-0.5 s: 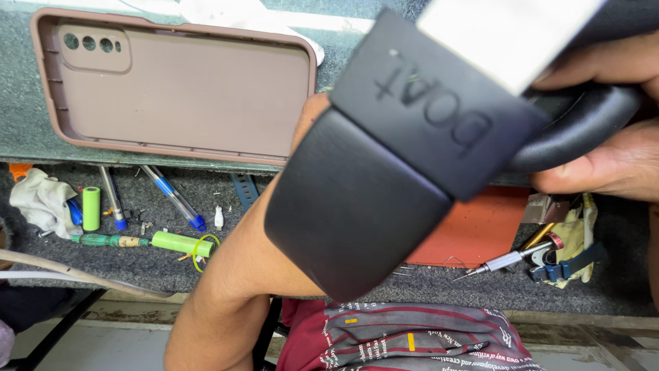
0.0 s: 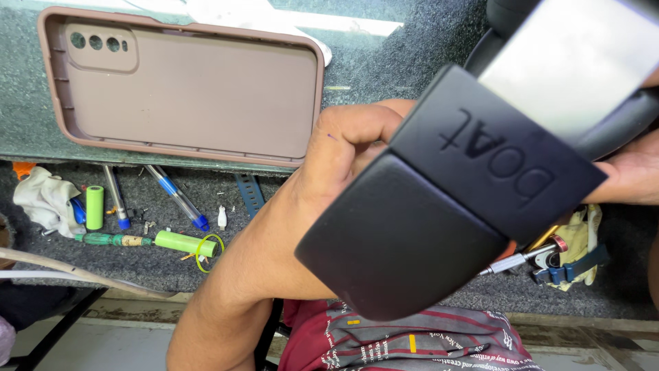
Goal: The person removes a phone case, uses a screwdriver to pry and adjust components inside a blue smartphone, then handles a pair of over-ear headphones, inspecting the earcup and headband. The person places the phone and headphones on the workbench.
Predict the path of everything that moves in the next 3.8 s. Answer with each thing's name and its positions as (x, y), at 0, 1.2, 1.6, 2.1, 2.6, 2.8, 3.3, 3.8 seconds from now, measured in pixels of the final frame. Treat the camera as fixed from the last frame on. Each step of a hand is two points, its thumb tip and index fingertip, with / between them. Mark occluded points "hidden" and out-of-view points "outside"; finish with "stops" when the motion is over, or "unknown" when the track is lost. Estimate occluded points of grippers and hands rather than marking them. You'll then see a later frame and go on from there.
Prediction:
black boAt over-ear headphones: (474, 175) (452, 164) (356, 90) (437, 143) (411, 109) (309, 65) (301, 93) (307, 26)
left hand: (439, 255)/(401, 144) (424, 237)/(416, 136) (399, 228)/(426, 146) (418, 242)/(418, 145) (424, 249)/(444, 164) (397, 225)/(410, 121) (411, 220)/(420, 122) (408, 214)/(423, 122)
right hand: (522, 178)/(512, 96) (523, 165)/(525, 101) (524, 158)/(532, 99) (511, 159)/(524, 116) (510, 158)/(528, 136) (494, 159)/(505, 152) (477, 149)/(498, 143) (491, 145)/(501, 144)

